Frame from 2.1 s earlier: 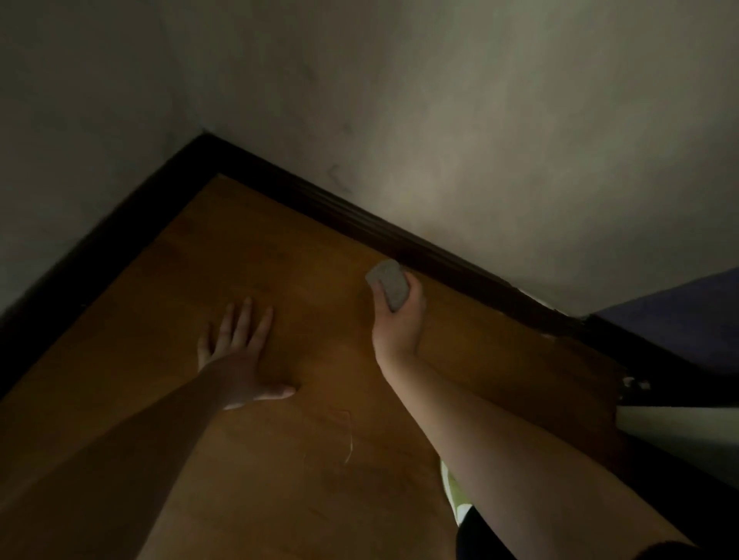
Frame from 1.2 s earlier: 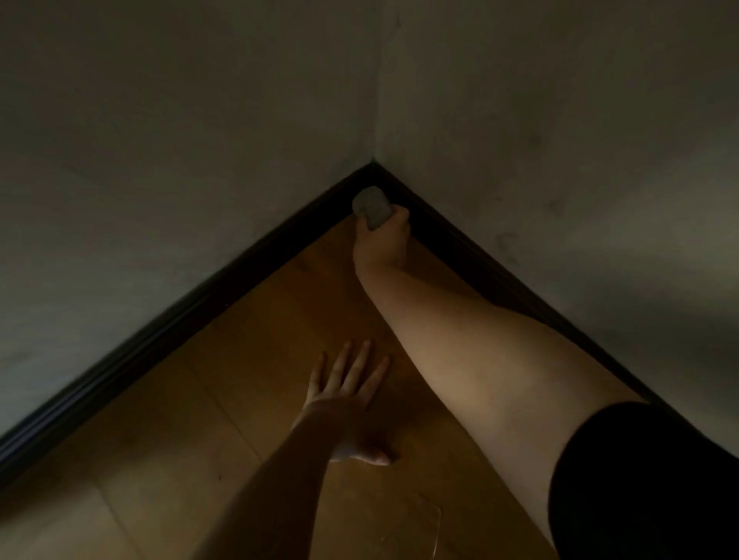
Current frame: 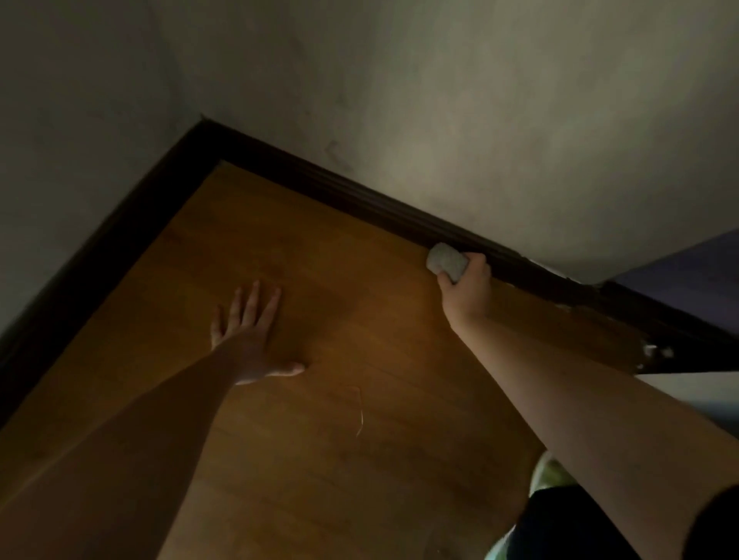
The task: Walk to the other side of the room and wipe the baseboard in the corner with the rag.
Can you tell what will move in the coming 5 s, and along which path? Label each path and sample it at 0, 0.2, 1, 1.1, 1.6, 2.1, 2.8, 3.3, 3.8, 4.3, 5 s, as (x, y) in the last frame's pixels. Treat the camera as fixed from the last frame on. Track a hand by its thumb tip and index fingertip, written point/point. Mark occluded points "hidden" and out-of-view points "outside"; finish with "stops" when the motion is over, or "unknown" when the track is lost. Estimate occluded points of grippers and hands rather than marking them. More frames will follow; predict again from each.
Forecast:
gray rag: (447, 261) (474, 274) (509, 289) (516, 291) (577, 318) (568, 325) (307, 192) (220, 138) (218, 129) (336, 189) (518, 274)
left hand: (306, 369)/(276, 285) (306, 372)/(275, 288) (395, 407)/(398, 325) (422, 425)/(430, 337) (419, 417)/(433, 335) (380, 368)/(373, 284) (328, 354)/(278, 278) (324, 356)/(275, 281) (321, 353)/(273, 279) (317, 350)/(267, 277) (321, 354)/(302, 281)
right hand: (440, 269)/(459, 259) (466, 281)/(486, 270) (505, 296)/(522, 287) (513, 296)/(528, 287) (575, 325)/(597, 317) (556, 331)/(587, 332) (297, 200)/(320, 192) (212, 146)/(239, 144) (210, 134)/(242, 135) (327, 194)/(351, 195) (508, 277)/(531, 278)

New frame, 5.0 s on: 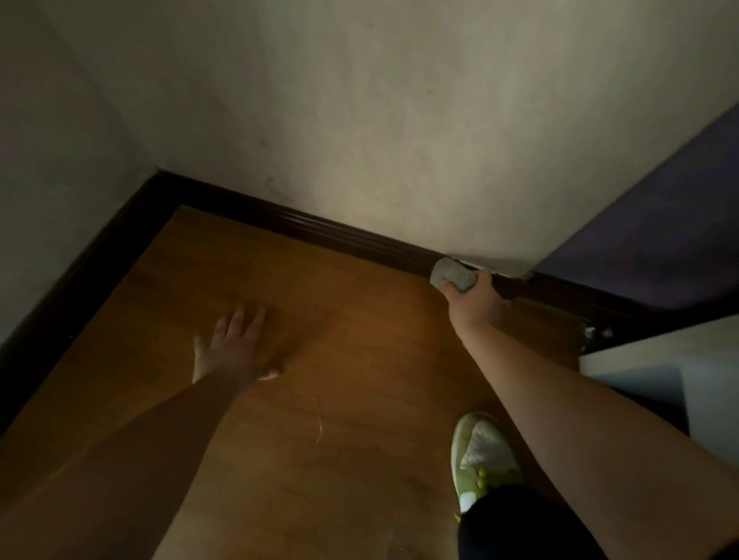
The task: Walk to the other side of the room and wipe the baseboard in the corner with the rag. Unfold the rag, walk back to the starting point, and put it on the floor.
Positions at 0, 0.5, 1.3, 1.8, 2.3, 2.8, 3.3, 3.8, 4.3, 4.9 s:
gray rag: (453, 275) (526, 297) (495, 272) (401, 245) outside hidden hidden hidden hidden hidden
left hand: (281, 370)/(258, 303) (349, 392)/(344, 334) (404, 269)/(405, 250) (381, 223)/(378, 222) outside unknown
right hand: (444, 279)/(466, 277) (518, 300)/(539, 296) (481, 284)/(505, 249) (390, 262)/(410, 235) unknown

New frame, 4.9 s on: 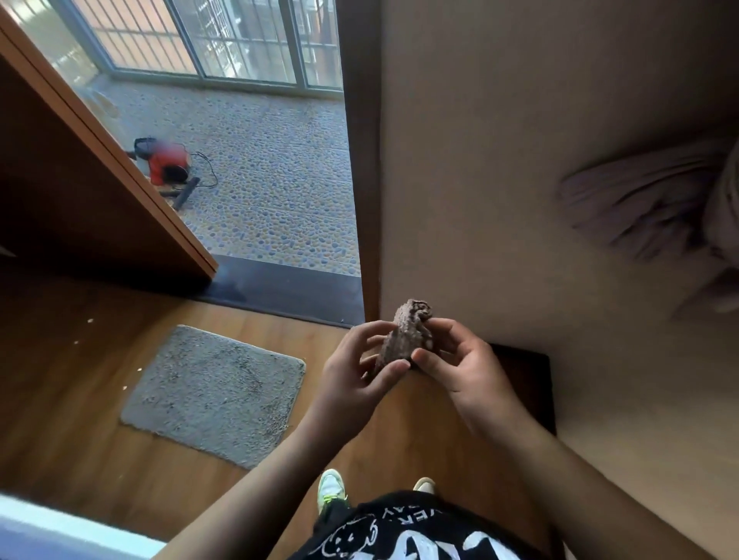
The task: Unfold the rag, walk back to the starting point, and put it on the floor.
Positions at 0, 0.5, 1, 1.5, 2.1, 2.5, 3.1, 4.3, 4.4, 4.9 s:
gray rag: (406, 335) (401, 379) (387, 373) (286, 406) (78, 422) (13, 405) outside outside outside outside
left hand: (404, 360)/(394, 329) (358, 338)/(366, 335) (347, 343)/(347, 338) (231, 413)/(233, 394) (23, 459)/(4, 462) outside outside outside outside outside
right hand: (411, 349)/(413, 322) (447, 330)/(438, 329) (438, 339)/(431, 320) (323, 349)/(315, 340) (137, 360)/(123, 367) (66, 338)/(38, 344) outside outside outside outside

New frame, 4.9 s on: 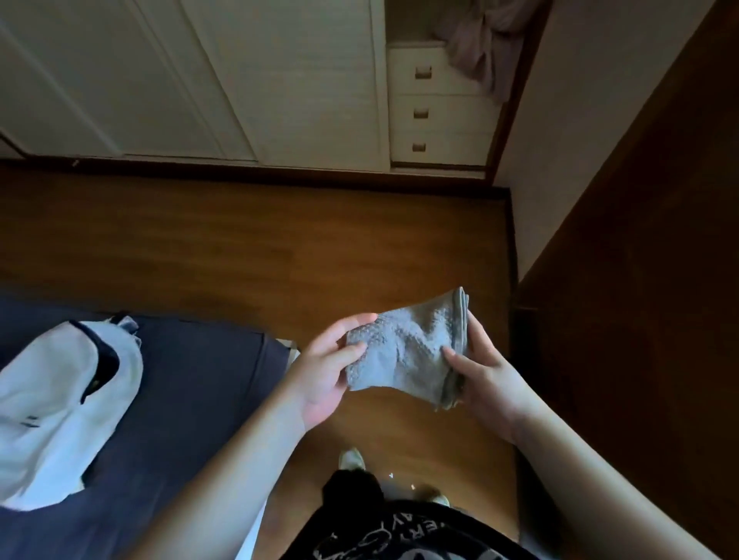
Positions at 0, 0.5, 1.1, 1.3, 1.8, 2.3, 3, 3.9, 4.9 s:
gray rag: (410, 348) (335, 229) (301, 137) (312, 118) (247, 95) (147, 70) (88, 61) outside outside
left hand: (368, 347)/(378, 317) (304, 239)/(299, 212) (299, 143)/(309, 125) (300, 114)/(314, 99) (238, 104)/(233, 81) (118, 73)/(124, 84) (41, 45)/(68, 67) outside outside
right hand: (440, 350)/(450, 302) (364, 218)/(361, 199) (345, 145)/(344, 141) (320, 98)/(318, 97) (258, 87)/(258, 76) (161, 51)/(155, 50) (99, 43)/(94, 56) outside outside

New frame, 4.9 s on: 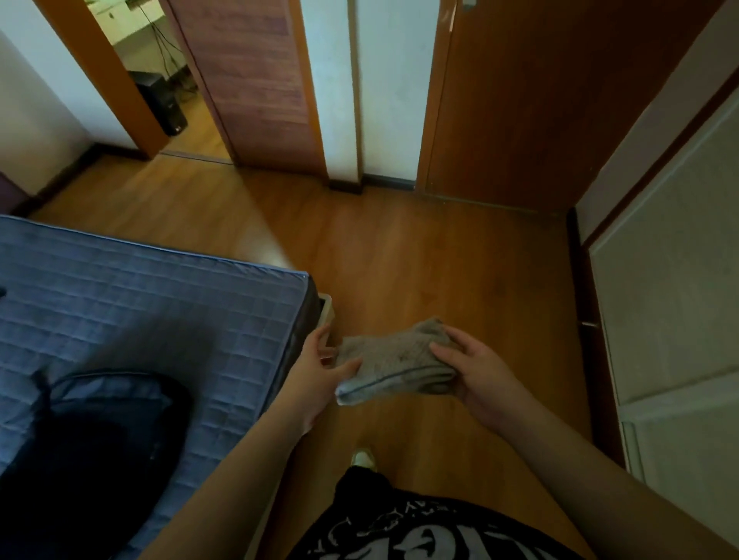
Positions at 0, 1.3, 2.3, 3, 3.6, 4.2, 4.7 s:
gray rag: (395, 364) (414, 136) (323, 73) (300, 18) (229, 40) (174, 29) (152, 22)
left hand: (362, 357)/(334, 326) (404, 119)/(407, 109) (289, 68)/(291, 57) (267, 14)/(269, 3) (192, 26)/(184, 25) (157, 36)/(154, 42) (122, 10)/(127, 25)
right hand: (430, 345)/(427, 328) (430, 135)/(427, 131) (351, 70)/(353, 58) (314, 1)/(310, 9) (238, 21)/(235, 42) (179, 6)/(173, 5) (153, 4)/(151, 16)

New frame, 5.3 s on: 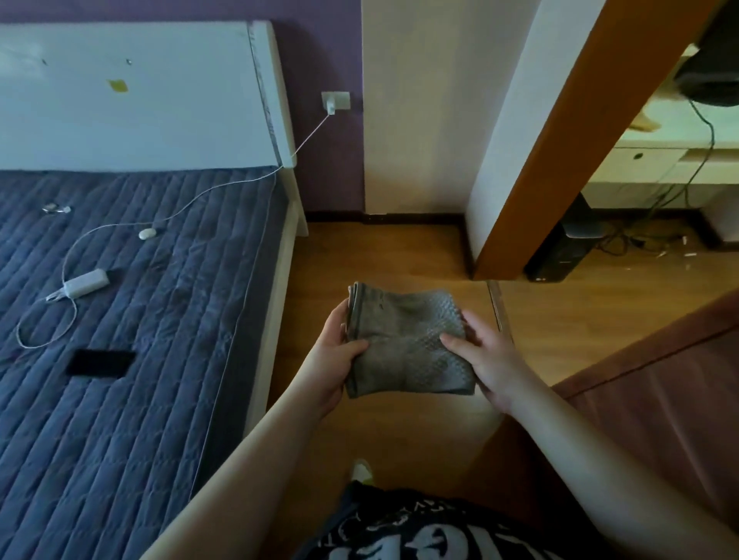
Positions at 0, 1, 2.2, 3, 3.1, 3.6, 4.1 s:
gray rag: (409, 342) (457, 197) (433, 144) (432, 198) (432, 208) (440, 219) (439, 234)
left hand: (372, 339)/(361, 297) (435, 194)/(435, 171) (425, 140)/(425, 112) (419, 195)/(418, 193) (419, 203)/(420, 199) (430, 216)/(432, 212) (431, 236)/(431, 234)
right hand: (439, 336)/(443, 311) (477, 201)/(478, 175) (450, 153)/(450, 155) (445, 198)/(446, 200) (445, 208)/(445, 210) (453, 221)/(451, 217) (446, 239)/(448, 234)

